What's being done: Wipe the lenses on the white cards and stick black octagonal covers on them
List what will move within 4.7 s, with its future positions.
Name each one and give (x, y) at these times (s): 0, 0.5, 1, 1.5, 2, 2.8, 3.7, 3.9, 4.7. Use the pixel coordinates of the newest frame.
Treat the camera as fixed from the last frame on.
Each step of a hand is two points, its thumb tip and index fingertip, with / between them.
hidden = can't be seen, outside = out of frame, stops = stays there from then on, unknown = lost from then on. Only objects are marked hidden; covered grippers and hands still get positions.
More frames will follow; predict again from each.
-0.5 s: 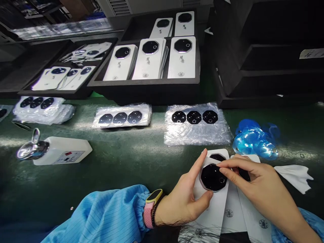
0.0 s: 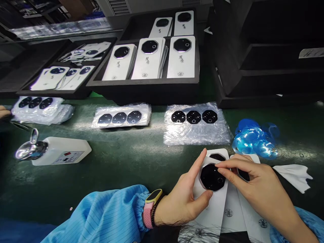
black octagonal cover: (213, 177) (212, 177) (213, 176) (212, 176) (212, 175) (210, 176) (210, 181) (212, 184) (209, 182)
left hand: (209, 192)/(205, 148) (209, 191)/(206, 147) (210, 189)/(205, 144) (210, 191)/(205, 146) (208, 191)/(205, 147) (209, 190)/(203, 146) (207, 195)/(205, 148) (208, 199)/(206, 149) (209, 197)/(197, 146)
right hand: (214, 162)/(213, 168) (218, 163)/(213, 169) (218, 161)/(216, 170) (217, 161)/(212, 167) (218, 161)/(214, 170) (221, 166)/(211, 168) (230, 178)/(209, 175) (237, 179)/(214, 174) (216, 181)/(226, 199)

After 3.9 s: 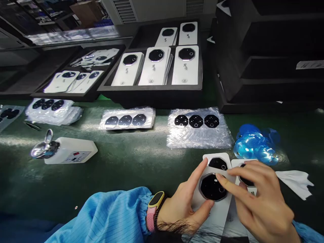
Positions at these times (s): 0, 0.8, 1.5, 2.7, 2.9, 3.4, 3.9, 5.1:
white card with camera lenses: (209, 212) (207, 210) (204, 211) (220, 235) (219, 233) (220, 218) (221, 199) (223, 196)
black octagonal cover: (214, 187) (211, 185) (211, 189) (225, 227) (225, 224) (226, 197) (227, 192) (229, 189)
left hand: (209, 202)/(208, 152) (211, 199)/(200, 150) (202, 185)/(214, 173) (227, 227)/(244, 213) (223, 221)/(244, 211) (222, 221)/(201, 152) (214, 213)/(223, 177) (200, 213)/(225, 169)
right hand: (238, 183)/(216, 177) (217, 184)/(227, 201) (221, 182)/(208, 187) (235, 219)/(228, 224) (231, 211)/(224, 215) (244, 187)/(232, 169) (234, 199)/(222, 196) (238, 196)/(227, 192)

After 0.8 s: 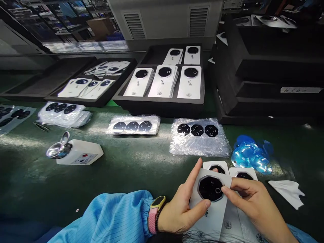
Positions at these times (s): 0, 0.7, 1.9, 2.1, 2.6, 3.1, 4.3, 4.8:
white card with camera lenses: (207, 211) (205, 212) (219, 229) (218, 228) (219, 218) (220, 203) stops
black octagonal cover: (211, 188) (210, 192) (223, 222) (222, 220) (224, 199) (225, 196) (226, 192) hidden
left hand: (210, 201)/(201, 156) (203, 188)/(214, 178) (224, 222)/(239, 212) (221, 218)/(238, 210) (220, 222)/(202, 158) (213, 217)/(221, 182) (200, 216)/(223, 174) (202, 216)/(223, 180)
right hand: (216, 188)/(225, 205) (219, 186)/(208, 191) (231, 215)/(225, 219) (228, 210)/(222, 211) (239, 190)/(229, 174) (231, 202)/(221, 198) (234, 200)/(224, 194) (232, 195)/(223, 196)

